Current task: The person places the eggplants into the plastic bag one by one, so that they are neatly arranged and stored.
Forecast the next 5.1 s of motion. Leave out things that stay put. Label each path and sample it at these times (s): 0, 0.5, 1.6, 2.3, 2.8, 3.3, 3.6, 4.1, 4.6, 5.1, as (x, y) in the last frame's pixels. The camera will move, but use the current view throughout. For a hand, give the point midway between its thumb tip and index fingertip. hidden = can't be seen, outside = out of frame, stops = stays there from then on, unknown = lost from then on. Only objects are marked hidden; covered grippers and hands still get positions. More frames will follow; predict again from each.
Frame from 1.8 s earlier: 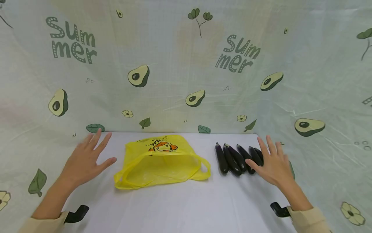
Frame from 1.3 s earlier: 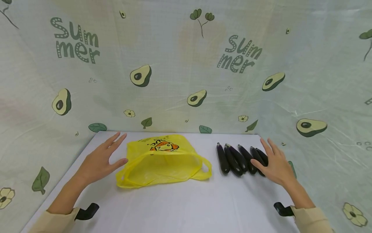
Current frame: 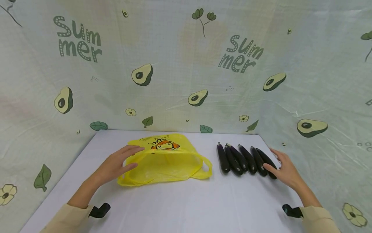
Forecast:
dark purple eggplant: (267, 161) (267, 161) (267, 161) (267, 160) (269, 157) (261, 150) (255, 148) (240, 149) (226, 151) (216, 155)
right hand: (271, 159) (273, 164) (274, 168) (275, 168) (278, 165) (268, 159) (263, 157) (250, 159) (235, 162) (225, 166)

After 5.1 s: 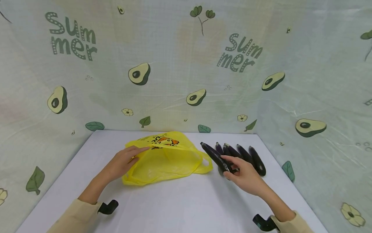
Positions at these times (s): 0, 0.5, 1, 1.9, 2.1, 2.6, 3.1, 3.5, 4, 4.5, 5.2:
dark purple eggplant: (217, 159) (208, 163) (202, 167) (194, 160) (192, 159) (191, 157) (193, 156) stops
right hand: (224, 167) (215, 172) (208, 175) (197, 167) (195, 165) (194, 162) (195, 162) (196, 162) stops

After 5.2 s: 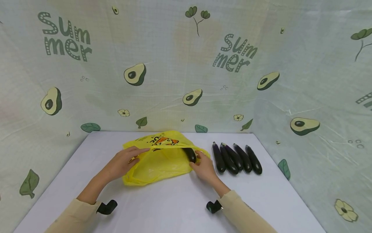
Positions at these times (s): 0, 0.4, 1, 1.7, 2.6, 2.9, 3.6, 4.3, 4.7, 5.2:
dark purple eggplant: (253, 160) (253, 160) (253, 160) (253, 160) (253, 158) (254, 158) (249, 150) (226, 149) (215, 152) (205, 156)
right hand: (193, 159) (207, 155) (244, 149) (258, 158) (258, 162) (259, 163) (255, 156) (233, 155) (222, 159) (213, 163)

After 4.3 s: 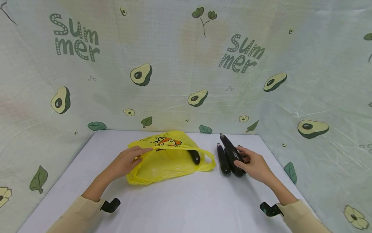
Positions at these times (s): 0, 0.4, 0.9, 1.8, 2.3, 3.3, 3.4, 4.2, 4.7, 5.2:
dark purple eggplant: (232, 151) (221, 154) (211, 157) (198, 165) (194, 169) (190, 159) (190, 159) (189, 158) stops
right hand: (238, 157) (227, 160) (217, 165) (204, 172) (200, 176) (192, 165) stops

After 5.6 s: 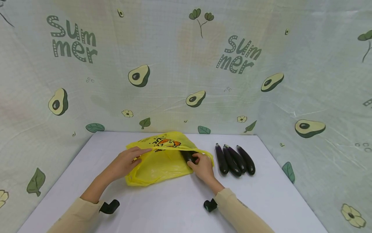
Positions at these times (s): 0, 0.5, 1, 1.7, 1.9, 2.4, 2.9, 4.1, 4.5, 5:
dark purple eggplant: (246, 159) (246, 159) (246, 159) (246, 159) (246, 159) (246, 158) (247, 159) (230, 155) (221, 157) (210, 162)
right hand: (191, 161) (194, 162) (227, 154) (252, 160) (253, 162) (254, 164) (255, 164) (238, 163) (229, 164) (218, 168)

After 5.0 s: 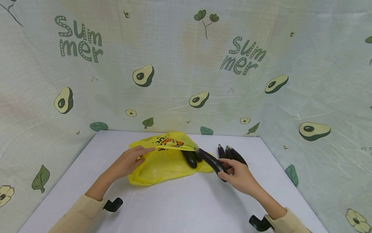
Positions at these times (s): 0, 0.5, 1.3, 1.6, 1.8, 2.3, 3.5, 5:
dark purple eggplant: (213, 163) (204, 166) (193, 163) (190, 161) (187, 160) (185, 159) (179, 157) (180, 158)
right hand: (221, 169) (211, 173) (199, 170) (194, 168) (191, 167) (188, 164) (182, 164) (242, 158)

